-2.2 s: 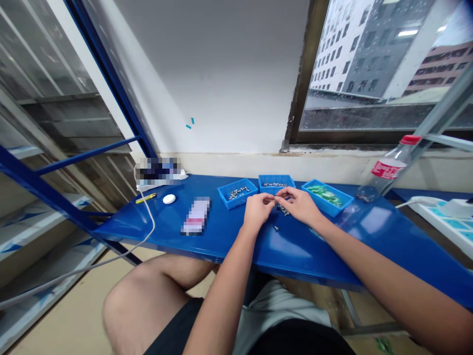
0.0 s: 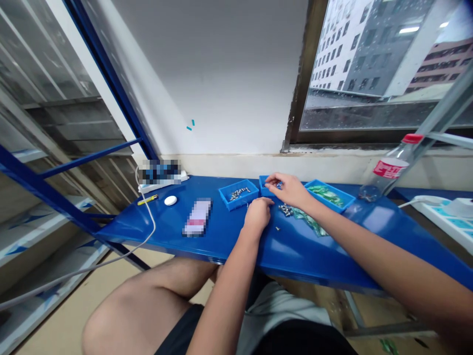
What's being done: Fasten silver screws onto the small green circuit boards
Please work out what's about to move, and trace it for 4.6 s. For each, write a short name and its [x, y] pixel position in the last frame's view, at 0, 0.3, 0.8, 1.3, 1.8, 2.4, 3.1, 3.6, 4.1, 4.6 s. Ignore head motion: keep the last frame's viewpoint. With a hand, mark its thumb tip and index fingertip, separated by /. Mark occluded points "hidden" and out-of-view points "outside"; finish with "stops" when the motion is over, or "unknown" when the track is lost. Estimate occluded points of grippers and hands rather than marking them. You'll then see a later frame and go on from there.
small green circuit board: hidden hidden [276, 199] [282, 198] [277, 201] [278, 197] [278, 197] [282, 187] [284, 187] [283, 191]
left hand: [266, 207]/[276, 204] [267, 204]/[276, 202] [275, 201]/[274, 192] [281, 198]/[281, 196] [276, 204]/[275, 186] [278, 194]/[276, 189] [279, 195]/[278, 196] [286, 211]/[287, 203] [286, 214]/[291, 211] [277, 209]/[284, 207]
right hand: [269, 186]/[267, 185] [285, 197]/[282, 195] [281, 204]/[276, 200] [284, 200]/[280, 197] [279, 201]/[278, 200] [279, 200]/[278, 204] [278, 200]/[277, 204] [285, 186]/[281, 190] [284, 185]/[284, 194] [283, 192]/[284, 199]

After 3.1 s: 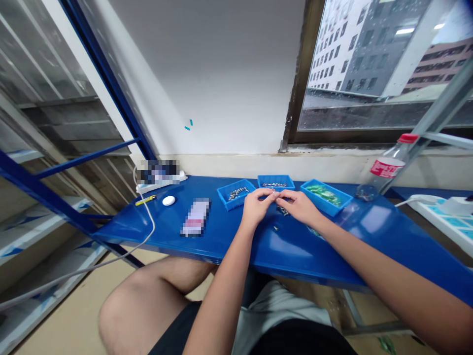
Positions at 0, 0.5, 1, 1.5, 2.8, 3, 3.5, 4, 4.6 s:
small green circuit board: [276, 196] [280, 187] [282, 186] [282, 191] [280, 197] [278, 197] stops
left hand: [277, 195]/[276, 195] [284, 211]/[285, 202] [284, 213]/[289, 211] [275, 209]/[282, 207] [280, 196]/[280, 196] [279, 199]/[277, 194] [278, 201]/[274, 194] stops
right hand: [276, 200]/[275, 203] [283, 186]/[280, 190] [283, 185]/[282, 193] [281, 192]/[282, 198] [281, 200]/[277, 196] stops

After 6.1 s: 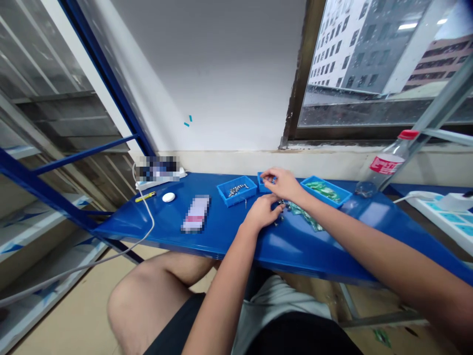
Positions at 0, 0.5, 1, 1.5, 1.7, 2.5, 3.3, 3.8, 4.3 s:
left hand: [284, 207]/[287, 201] [253, 190]/[259, 198] [247, 194]/[256, 195] [255, 194]/[264, 188] [268, 195]/[274, 182] [276, 193]/[274, 180] [277, 200]/[273, 176] [275, 192]/[270, 177] [275, 193]/[280, 192]
right hand: [266, 182]/[261, 179] [252, 186]/[248, 188] [258, 206]/[255, 210] [280, 193]/[275, 191] [284, 190]/[284, 188] [283, 194]/[278, 185] [277, 195]/[277, 194] stops

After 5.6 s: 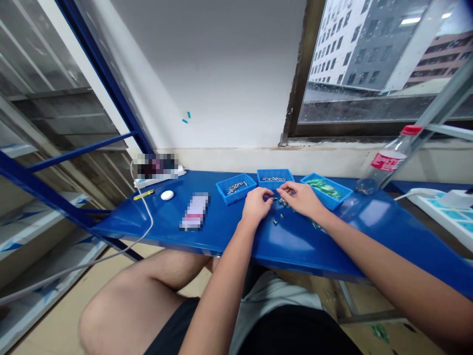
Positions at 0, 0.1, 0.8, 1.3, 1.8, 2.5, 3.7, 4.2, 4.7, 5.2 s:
small green circuit board: [278, 190] [278, 190] [276, 192] [278, 193] [275, 192] [277, 193] [275, 193] [274, 187] [240, 186] hidden
left hand: [272, 200]/[276, 195] [273, 202]/[279, 197] [275, 196]/[277, 188] [274, 195]/[278, 183] [273, 196]/[276, 193] [276, 192]/[277, 193] [275, 196]/[276, 192] [274, 191]/[269, 182] [245, 178]/[246, 175] [258, 181]/[258, 175]

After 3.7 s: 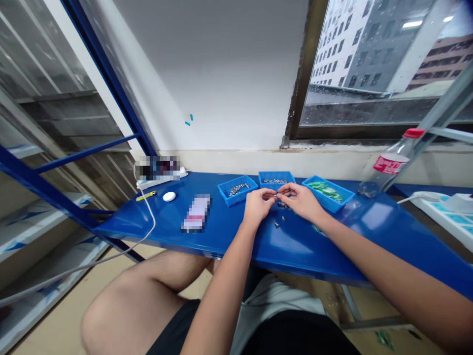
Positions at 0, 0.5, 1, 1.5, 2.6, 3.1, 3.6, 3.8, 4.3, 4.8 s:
small green circuit board: [276, 195] [276, 190] [241, 188] hidden hidden hidden hidden hidden hidden hidden
left hand: [277, 199]/[277, 194] [276, 193]/[271, 184] [247, 180]/[248, 177] [260, 183]/[260, 177] [280, 194]/[281, 205] [277, 197]/[281, 197] [276, 196]/[279, 195] [279, 194]/[280, 201] [276, 199]/[278, 194] [272, 192]/[275, 191]

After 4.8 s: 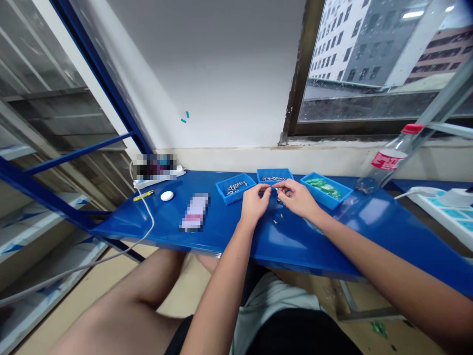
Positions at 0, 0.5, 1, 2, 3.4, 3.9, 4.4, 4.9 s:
left hand: [270, 189]/[273, 189] [275, 190]/[276, 194] [270, 198]/[275, 192] [272, 196]/[275, 193] [260, 184]/[263, 187] [268, 189]/[270, 190] [274, 195]/[280, 191] [276, 196]/[280, 190]
right hand: [279, 193]/[274, 189] [277, 195]/[271, 191] [275, 196]/[271, 191] [277, 194]/[272, 191] [274, 220]/[271, 215] [273, 219]/[268, 221] [285, 193]/[281, 191] [283, 195]/[280, 194]

